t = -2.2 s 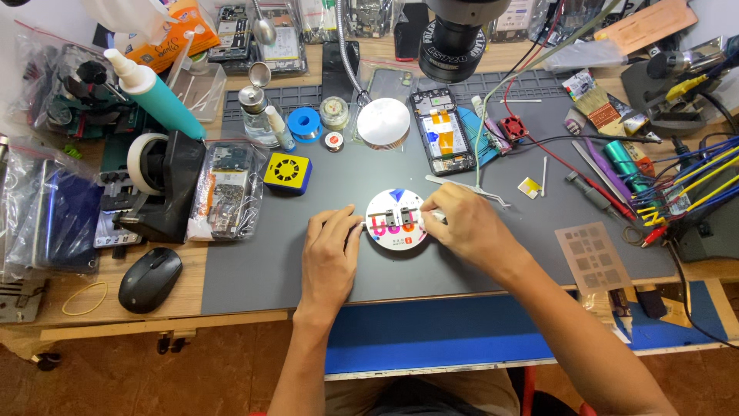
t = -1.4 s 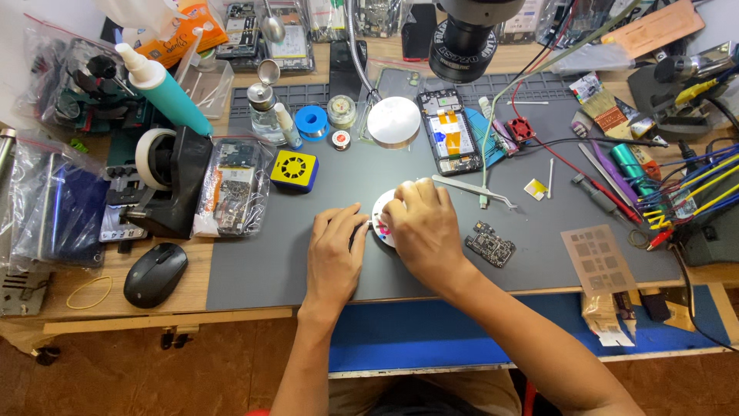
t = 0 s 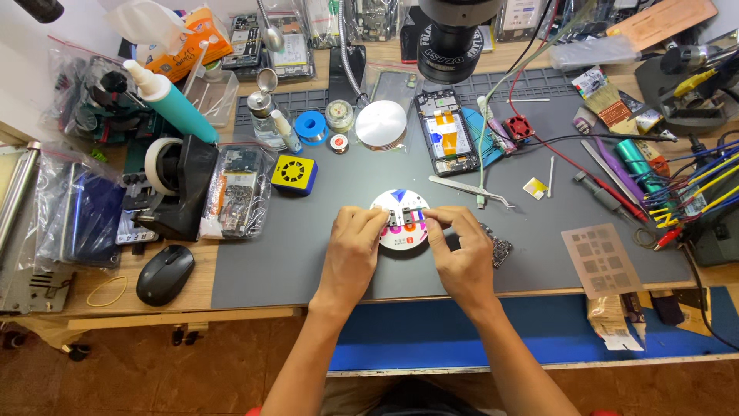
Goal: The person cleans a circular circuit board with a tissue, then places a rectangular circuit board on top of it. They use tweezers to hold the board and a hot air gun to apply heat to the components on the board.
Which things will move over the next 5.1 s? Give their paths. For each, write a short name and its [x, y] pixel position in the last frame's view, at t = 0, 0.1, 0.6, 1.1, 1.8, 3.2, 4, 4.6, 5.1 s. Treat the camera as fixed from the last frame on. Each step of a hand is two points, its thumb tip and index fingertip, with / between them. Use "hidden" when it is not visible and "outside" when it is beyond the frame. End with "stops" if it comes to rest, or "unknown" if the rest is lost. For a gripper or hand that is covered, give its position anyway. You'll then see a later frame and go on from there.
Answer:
crumpled white tissue: [378, 210] [378, 213] [387, 210] [396, 207] [426, 207] [497, 201] [585, 215] [572, 213] [572, 213]
small rectangular circuit board: [498, 248] [498, 248] [498, 248] [498, 248] [498, 248] [498, 248] [498, 248] [484, 252] [415, 222]
left hand: [382, 228]/[388, 216] [384, 233]/[391, 221] [367, 224]/[375, 214] [391, 206]/[400, 204] [429, 211]/[437, 195] [382, 236]/[372, 220] [398, 252]/[375, 224] [408, 252]/[369, 213] [401, 253]/[365, 218]
right hand: [432, 217]/[424, 211] [432, 218]/[424, 213] [433, 220]/[425, 216] [432, 221]/[424, 216] [436, 216]/[437, 201] [514, 203]/[511, 191] [568, 219]/[581, 204] [500, 260]/[505, 248] [432, 233]/[433, 221]

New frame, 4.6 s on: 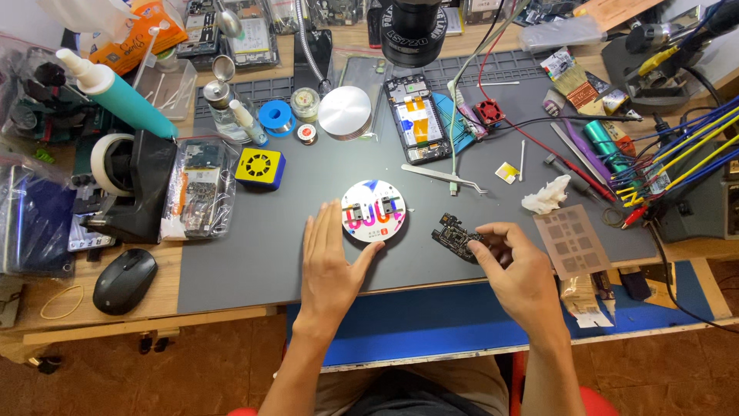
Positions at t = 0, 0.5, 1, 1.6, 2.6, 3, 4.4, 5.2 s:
small rectangular circuit board: [458, 238] [381, 212] [358, 214] [352, 213] stops
left hand: [383, 243]/[341, 204] [376, 243]/[337, 210] [378, 243]/[334, 203] [375, 243]/[333, 202] [338, 224]/[332, 213] stops
right hand: [475, 246]/[480, 233] [406, 222]/[407, 209] [393, 224]/[391, 215] [387, 227]/[386, 216] [388, 227]/[384, 187] [382, 226]/[373, 176] stops

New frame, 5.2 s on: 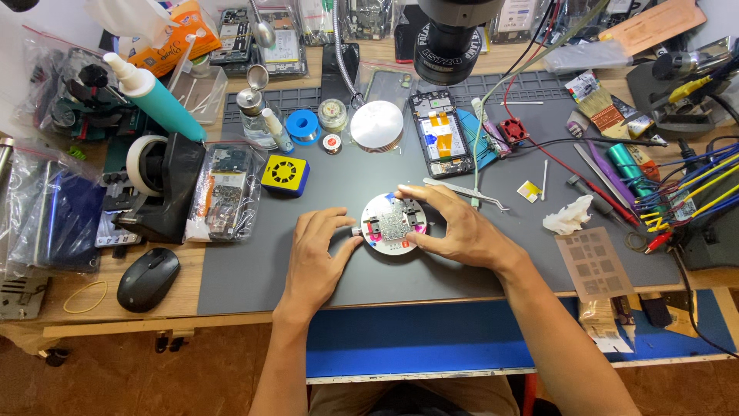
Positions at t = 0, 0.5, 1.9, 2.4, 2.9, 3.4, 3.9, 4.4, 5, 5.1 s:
round white circuit board holder: [394, 224] [394, 224] [394, 225] [396, 226] [399, 238] [394, 246] [395, 235] stops
left hand: [360, 235]/[354, 225] [356, 233]/[355, 228] [357, 233]/[355, 228] [361, 236]/[355, 233] [384, 284]/[380, 267] [367, 272]/[359, 242] [407, 279]/[378, 192] [409, 273]/[378, 199] stops
right hand: [406, 240]/[398, 190] [406, 241]/[397, 192] [405, 240]/[399, 193] [403, 258]/[426, 201] [434, 249]/[444, 227] [390, 283]/[408, 223] [417, 262]/[417, 212] [428, 238]/[428, 229] [428, 233]/[435, 228] [429, 233]/[435, 228]

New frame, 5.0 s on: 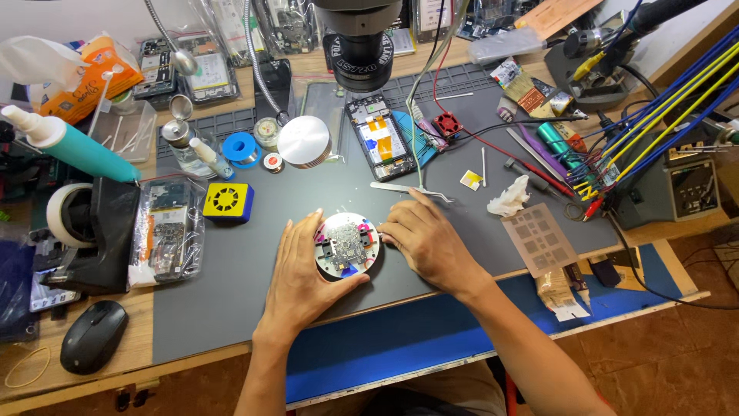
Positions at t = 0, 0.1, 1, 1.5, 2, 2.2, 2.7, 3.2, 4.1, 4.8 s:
straight metal tweezers: [536, 154] [536, 154] [525, 126] [345, 250] [255, 235] [261, 230] [275, 236] [268, 240] stops
left hand: [366, 280]/[321, 211] [367, 280]/[321, 212] [363, 282]/[328, 215] [353, 277]/[329, 230] [216, 237]/[236, 231] [219, 235]/[241, 229] [270, 240]/[262, 225] [266, 243]/[259, 235] stops
right hand: [378, 236]/[384, 230] [378, 235]/[384, 230] [538, 145]/[543, 144] [369, 245]/[363, 240] [384, 222]/[383, 219] [382, 223]/[392, 220] [437, 183]/[444, 188] [401, 193]/[407, 193] [355, 182]/[365, 182] [360, 177]/[368, 177]

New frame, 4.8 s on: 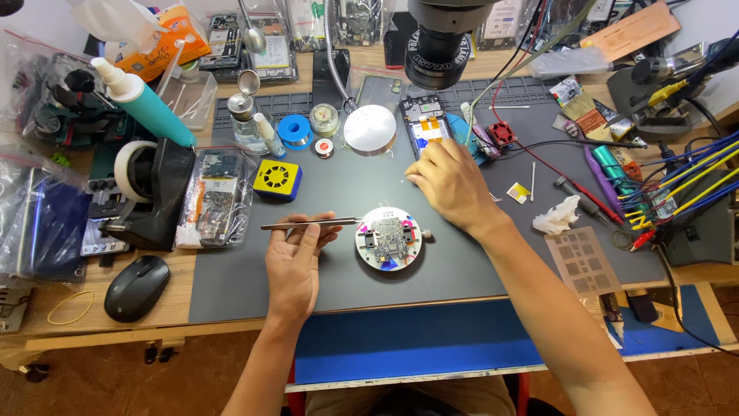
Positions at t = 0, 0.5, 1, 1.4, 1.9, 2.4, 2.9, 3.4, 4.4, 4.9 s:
flux syringe with black plunger: hidden hidden hidden hidden hidden hidden hidden hidden [656, 361] [457, 181]
left hand: [315, 227]/[306, 219] [325, 232]/[310, 223] [328, 236]/[316, 226] [333, 238]/[323, 228] [334, 237]/[322, 228] [324, 235]/[314, 227] [318, 233]/[307, 224] [318, 233]/[306, 223] [322, 227]/[312, 218] [328, 234]/[316, 226]
right hand: [411, 174]/[418, 175] [435, 169]/[449, 176] [443, 214]/[461, 239] [388, 276]/[400, 192] [383, 275]/[399, 195] [449, 230]/[448, 225] [437, 228]/[465, 251] [644, 275]/[647, 273] [658, 385]/[668, 359] [492, 183]/[454, 169]

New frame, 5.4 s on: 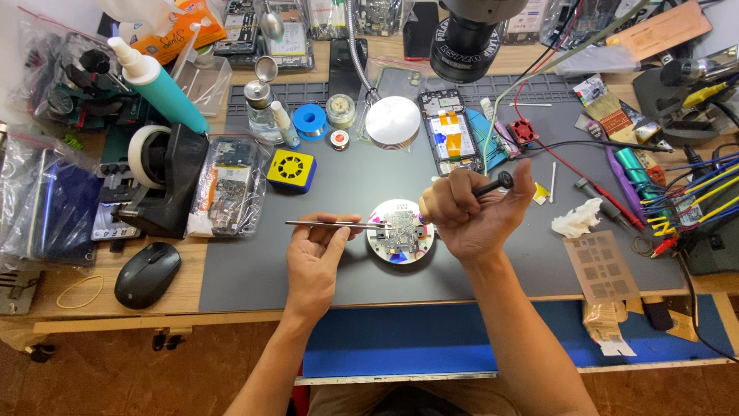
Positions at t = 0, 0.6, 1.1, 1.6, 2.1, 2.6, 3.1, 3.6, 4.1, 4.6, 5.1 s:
flux syringe with black plunger: [468, 196] [465, 199] [464, 198] [463, 198] [464, 194] [462, 192] [464, 198] [460, 201] [469, 198] [570, 190] [520, 222]
right hand: [533, 163]/[479, 208] [506, 169]/[472, 210] [503, 167]/[473, 207] [504, 165]/[474, 207] [506, 164]/[474, 204] [500, 159]/[471, 202] [506, 166]/[473, 207] [497, 167]/[468, 209] [516, 167]/[478, 207] [559, 198]/[571, 176] [524, 239]/[519, 208]

